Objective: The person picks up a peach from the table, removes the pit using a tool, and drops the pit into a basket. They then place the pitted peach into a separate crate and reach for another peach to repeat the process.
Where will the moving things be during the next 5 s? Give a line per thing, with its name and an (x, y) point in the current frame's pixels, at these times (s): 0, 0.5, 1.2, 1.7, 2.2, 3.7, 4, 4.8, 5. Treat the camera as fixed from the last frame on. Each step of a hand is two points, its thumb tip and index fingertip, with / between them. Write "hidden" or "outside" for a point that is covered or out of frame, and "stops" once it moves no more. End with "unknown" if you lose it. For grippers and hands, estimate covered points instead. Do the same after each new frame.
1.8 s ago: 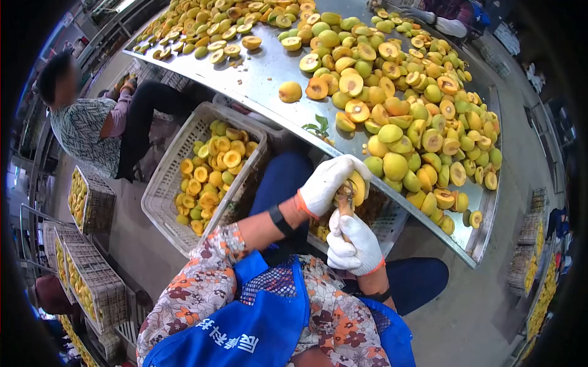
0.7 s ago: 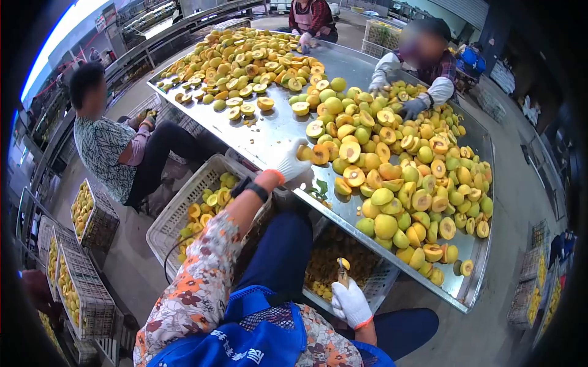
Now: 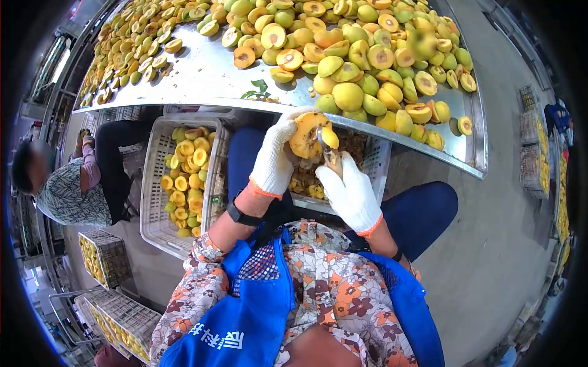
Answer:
wooden-handled pitting tool: (331, 155) (339, 156) (342, 159) (341, 169) (325, 176) (322, 170) (319, 163) (315, 168) (321, 164)
blemished orange peach half: (309, 135) (312, 151) (319, 160) (317, 159) (316, 161) (327, 153) (322, 147) (307, 141) (273, 141)
left hand: (289, 123)/(314, 111) (293, 135)/(318, 127) (307, 148)/(325, 141) (302, 143)/(327, 141) (303, 143)/(323, 149) (312, 138)/(326, 138) (310, 133)/(322, 135) (286, 125)/(308, 127) (248, 125)/(266, 125)
right hand: (320, 176)/(330, 164) (332, 172)/(330, 173) (339, 176)/(337, 181) (335, 185)/(335, 181) (317, 192)/(327, 187) (329, 180)/(322, 194) (322, 176)/(317, 189) (320, 180)/(316, 196) (327, 181)/(322, 196)

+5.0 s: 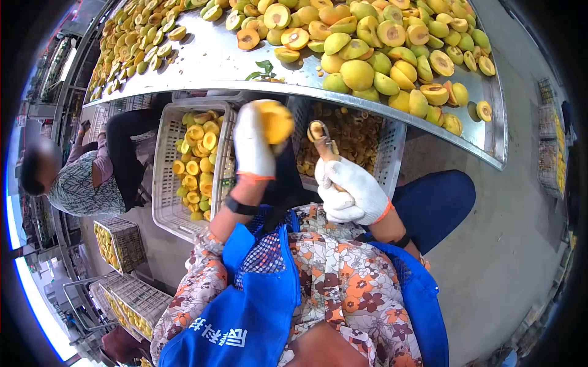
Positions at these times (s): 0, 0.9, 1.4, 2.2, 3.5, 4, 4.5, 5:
wooden-handled pitting tool: (324, 146) (339, 134) (319, 139) (320, 153) (341, 163) (348, 151) (328, 142) (328, 147)
yellow-orange peach half: (287, 55) (288, 75) (299, 115) (314, 122) hidden hidden hidden hidden
orange peach half: (295, 39) (295, 39) (295, 39) (295, 39) (298, 35) (280, 60) (306, 116) (320, 121)
left hand: (248, 106)/(269, 106) (285, 76)/(280, 56) (285, 92)/(303, 93) (302, 97)/(322, 111) (306, 40)/(292, 27) (290, 59)/(284, 46) (290, 88)/(314, 95) (312, 104)/(323, 107)
right hand: (331, 164)/(326, 181) (331, 155)/(335, 149) (310, 155)/(327, 141) (313, 167)/(320, 156) (336, 175)/(349, 173) (341, 164)/(353, 161) (319, 160)/(335, 145) (321, 163)/(335, 151)

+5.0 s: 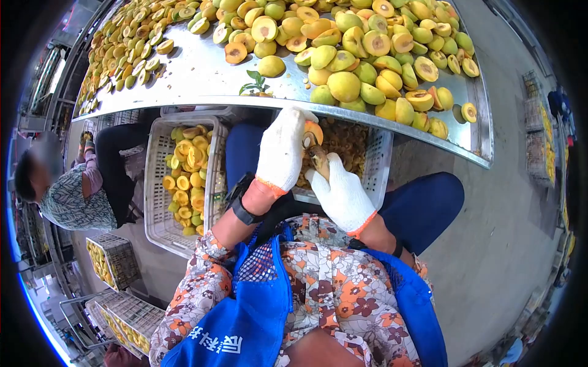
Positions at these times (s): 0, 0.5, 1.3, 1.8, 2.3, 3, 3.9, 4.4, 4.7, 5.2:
wooden-handled pitting tool: (319, 159) (326, 161) (311, 165) (331, 163) (328, 172) (335, 150) (332, 161) (327, 164) (326, 163) (310, 164)
orange peach half: (311, 135) (315, 134) (313, 145) (217, 129) hidden hidden hidden hidden hidden hidden
yellow peach half: (271, 66) (271, 66) (271, 66) (271, 66) (274, 62) (317, 129) (324, 138) (324, 143) (324, 141) (313, 142)
left hand: (303, 118)/(312, 121) (317, 124)/(321, 120) (301, 120)/(324, 132) (200, 113)/(212, 109) (283, 69)/(274, 51) (304, 136)/(320, 106) (311, 137)/(327, 113) (314, 124)/(328, 128) (314, 121)/(327, 129) (288, 116)/(319, 123)
right hand: (312, 175)/(325, 163) (313, 187)/(312, 173) (315, 176)/(311, 195) (331, 181)/(331, 184) (326, 199)/(325, 192) (323, 167)/(336, 155) (320, 175)/(326, 167) (323, 185)/(318, 181) (320, 179)/(315, 176) (315, 179)/(311, 194)

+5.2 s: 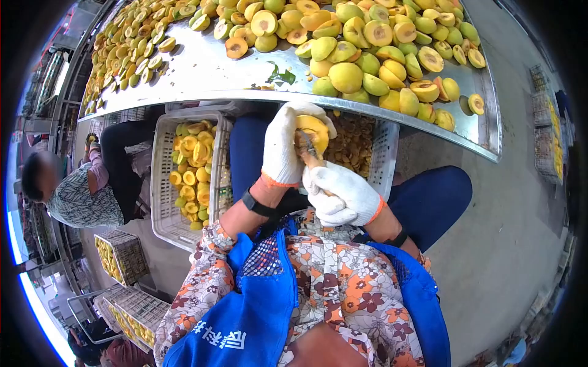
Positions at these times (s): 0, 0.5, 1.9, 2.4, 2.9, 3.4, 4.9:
wooden-handled pitting tool: (310, 156) (339, 165) (332, 148) (330, 157) (344, 164) (345, 164) (342, 157)
yellow peach half: hidden hidden (318, 127) (331, 134) (215, 120) hidden hidden
large yellow-green peach half: (345, 77) (345, 77) (345, 77) (345, 77) (345, 77) (350, 75) (330, 127)
left hand: (285, 108)/(318, 114) (230, 87)/(219, 77) (306, 101)/(338, 125) (322, 113)/(337, 124) (223, 114)/(220, 114) (355, 89)/(351, 61) (335, 131)/(339, 110)
right hand: (315, 172)/(311, 187) (337, 177)/(335, 180) (322, 161)/(333, 156) (328, 170)/(325, 180) (340, 183)/(343, 180) (340, 186)/(351, 176) (338, 172)/(329, 170)

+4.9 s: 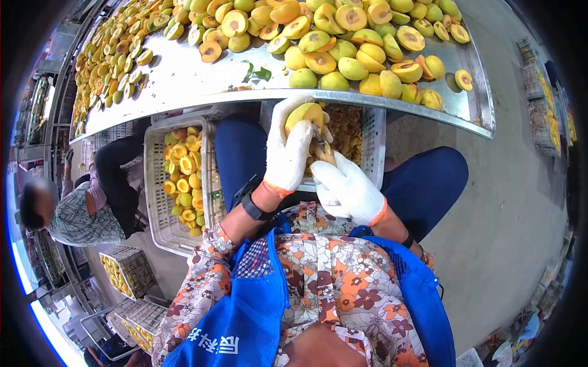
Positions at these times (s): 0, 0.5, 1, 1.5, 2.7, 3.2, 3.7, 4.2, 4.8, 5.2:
wooden-handled pitting tool: (322, 150) (320, 155) (313, 157) (321, 151) (328, 136) (315, 132) (313, 143) (323, 150) (317, 157) (297, 159)
large yellow-green peach half: (305, 120) (310, 125) (304, 133) (225, 120) hidden hidden hidden hidden hidden hidden
golden peach half: (296, 58) (296, 58) (296, 58) (296, 58) (255, 72) (293, 120) (297, 128) (311, 125) (318, 132) (293, 138)
left hand: (309, 124)/(312, 101) (302, 116)/(314, 108) (297, 120)/(309, 112) (199, 108)/(219, 98) (235, 61)/(260, 60) (268, 100)/(297, 109) (277, 109)/(296, 107) (308, 118)/(315, 110) (311, 121)/(320, 119) (292, 129)/(313, 125)
right hand: (319, 166)/(310, 165) (315, 173)/(313, 171) (318, 181)/(310, 186) (324, 170)/(323, 174) (320, 158)/(329, 153) (305, 153)/(321, 140) (305, 164)/(319, 152) (317, 167)/(314, 163) (325, 166)/(317, 182) (306, 172)/(303, 190)

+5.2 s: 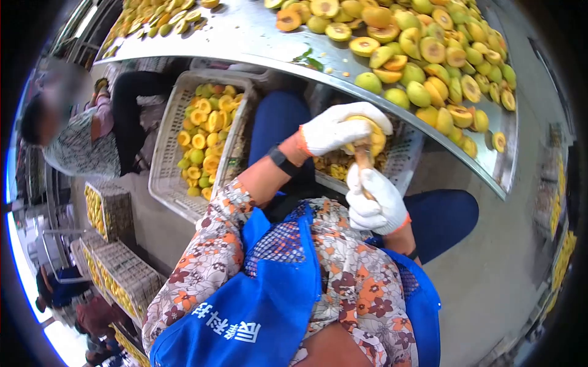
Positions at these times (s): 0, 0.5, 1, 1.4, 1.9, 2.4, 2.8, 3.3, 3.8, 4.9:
wooden-handled pitting tool: (363, 157) (360, 153) (378, 164) (382, 162) (382, 150) (373, 153) (372, 155) (377, 150) (379, 161) (373, 160)
golden peach half: (367, 137) (262, 97) hidden hidden hidden hidden hidden hidden hidden hidden
green peach half: (368, 83) (368, 83) (373, 80) (346, 69) (366, 128) (363, 135) (364, 137) (365, 129) (373, 135) (372, 138)
left hand: (371, 128)/(385, 132) (233, 81)/(255, 77) (388, 91)/(366, 75) (345, 56)/(357, 57) (363, 109)/(386, 113) (369, 113)/(379, 120) (377, 117)/(382, 129) (366, 103)/(382, 124) (376, 123)/(378, 127) (372, 122)/(380, 130)
right hand: (366, 172)/(360, 188) (358, 175)/(355, 182) (371, 179)/(369, 181) (373, 176)/(380, 167) (370, 162)/(380, 150) (362, 168)/(363, 159) (361, 171)/(361, 167) (363, 169)/(371, 158) (373, 172)/(369, 173) (366, 173)/(366, 184)

